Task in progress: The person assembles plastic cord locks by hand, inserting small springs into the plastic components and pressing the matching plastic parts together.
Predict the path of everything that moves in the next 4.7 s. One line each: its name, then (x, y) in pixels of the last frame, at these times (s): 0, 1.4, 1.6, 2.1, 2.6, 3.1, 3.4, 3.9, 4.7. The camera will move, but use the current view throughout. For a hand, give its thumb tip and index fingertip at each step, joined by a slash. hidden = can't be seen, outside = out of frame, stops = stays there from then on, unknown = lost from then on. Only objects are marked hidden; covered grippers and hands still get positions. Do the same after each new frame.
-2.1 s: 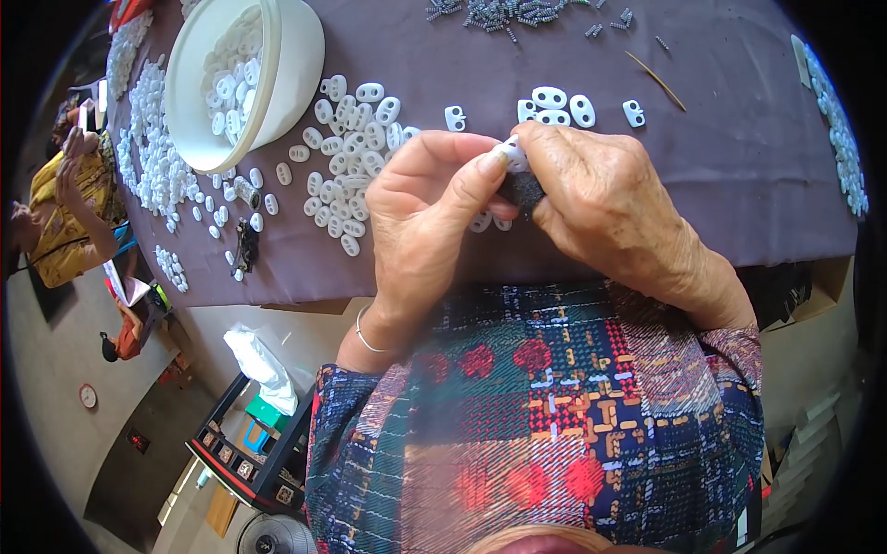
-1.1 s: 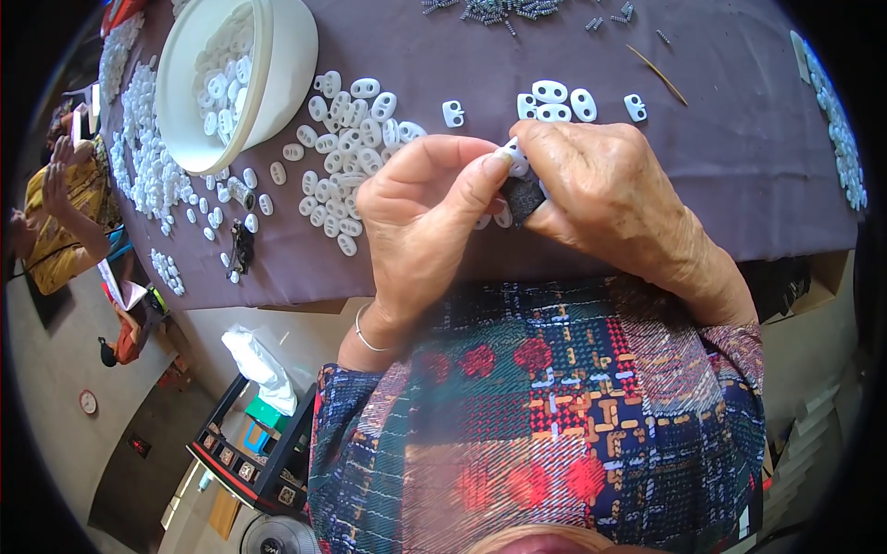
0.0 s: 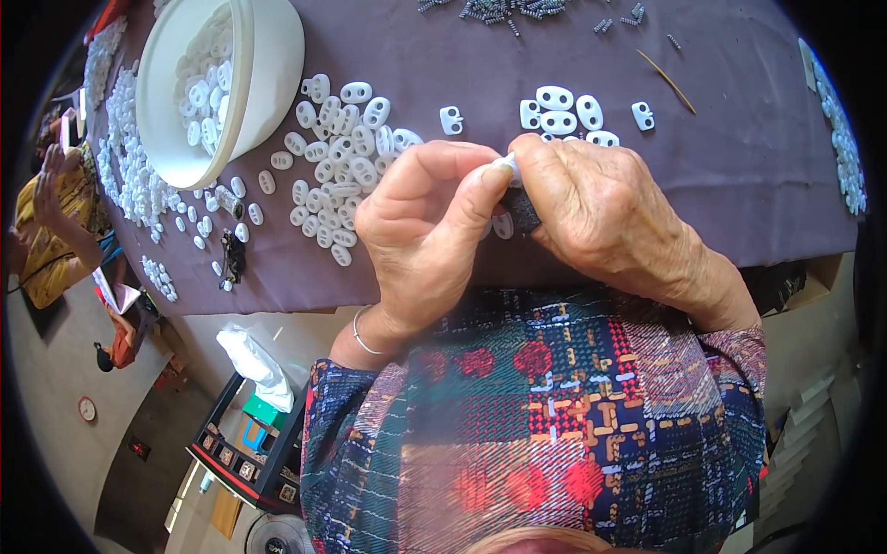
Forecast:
white oval two-hole cord lock: (510, 169) (511, 167) (504, 162) (208, 160) hidden hidden hidden hidden hidden
white plastic cord lock plunger: (450, 120) (450, 120) (450, 120) (450, 120) (450, 120) (450, 120) (450, 120) (450, 120) (513, 110)
left hand: (498, 172)/(490, 158) (496, 174)/(492, 161) (482, 165)/(483, 153) (200, 169)/(205, 159) (407, 157)/(383, 141) (498, 193)/(488, 177) (500, 192)/(493, 185) (538, 185)/(531, 174) (574, 259)/(575, 246)
right hand: (547, 205)/(525, 155) (537, 207)/(518, 147) (532, 192)/(507, 127) (594, 99)/(575, 56) (588, 92)/(555, 52) (576, 108)/(545, 70) (586, 105)/(555, 64) (575, 26)/(567, 2) (562, 90)/(516, 77)

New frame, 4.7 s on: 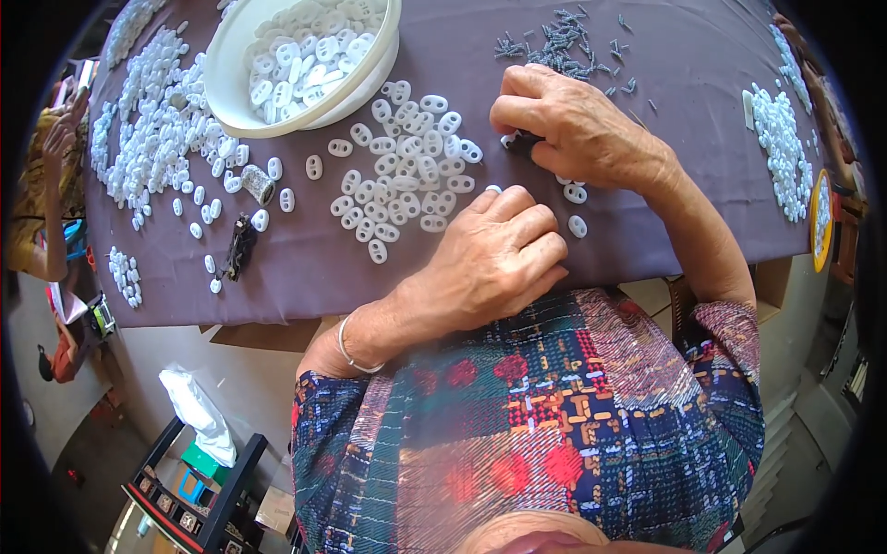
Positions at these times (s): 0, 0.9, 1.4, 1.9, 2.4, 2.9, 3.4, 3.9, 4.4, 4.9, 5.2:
white plastic cord lock plunger: (509, 140) (583, 105) (584, 132) (578, 162) (571, 194) (533, 175) (526, 178) (519, 164) (519, 167) (518, 169) (526, 161)
small metal spring: hidden (515, 111) (501, 117) (500, 159) (513, 183) (520, 188) (514, 189) (507, 176) (509, 174) (509, 170) (510, 161)
left hand: (549, 271)/(552, 253) (455, 172)/(448, 155) (489, 120)/(481, 108) (491, 172)/(482, 145) (504, 191)/(493, 152) (509, 195)/(499, 151) (503, 195)/(491, 159) (501, 189)/(485, 140) (497, 178)/(487, 144) (502, 174)/(485, 143) (503, 161)/(490, 135)
right hand: (541, 135)/(509, 120) (593, 115)/(578, 99) (581, 151)/(572, 126) (594, 222)/(576, 195) (586, 209)/(575, 188) (545, 185)/(536, 175) (553, 187)/(534, 173) (537, 174)/(519, 171) (537, 172)/(517, 168) (538, 177)/(515, 168) (540, 166)/(522, 162)

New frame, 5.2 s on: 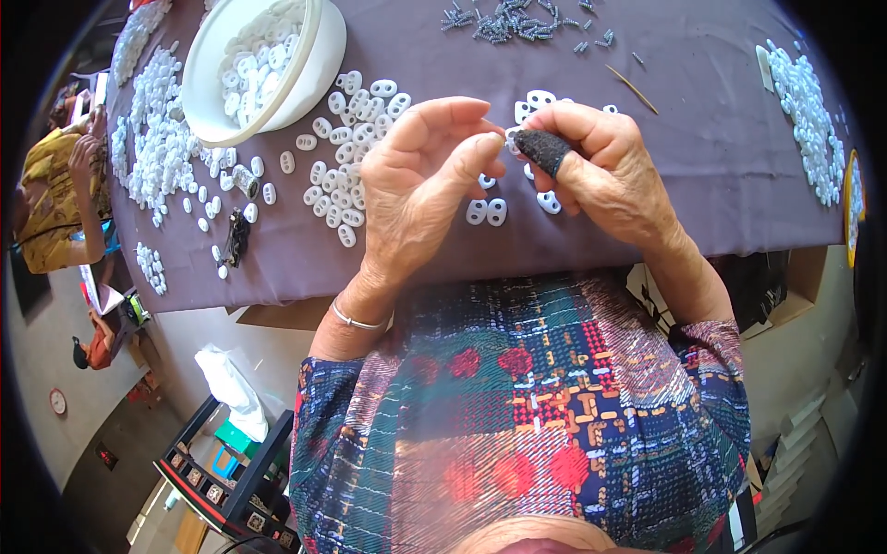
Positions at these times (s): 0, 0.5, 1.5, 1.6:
left hand: (493, 141)/(481, 113) (497, 155)/(491, 152) stops

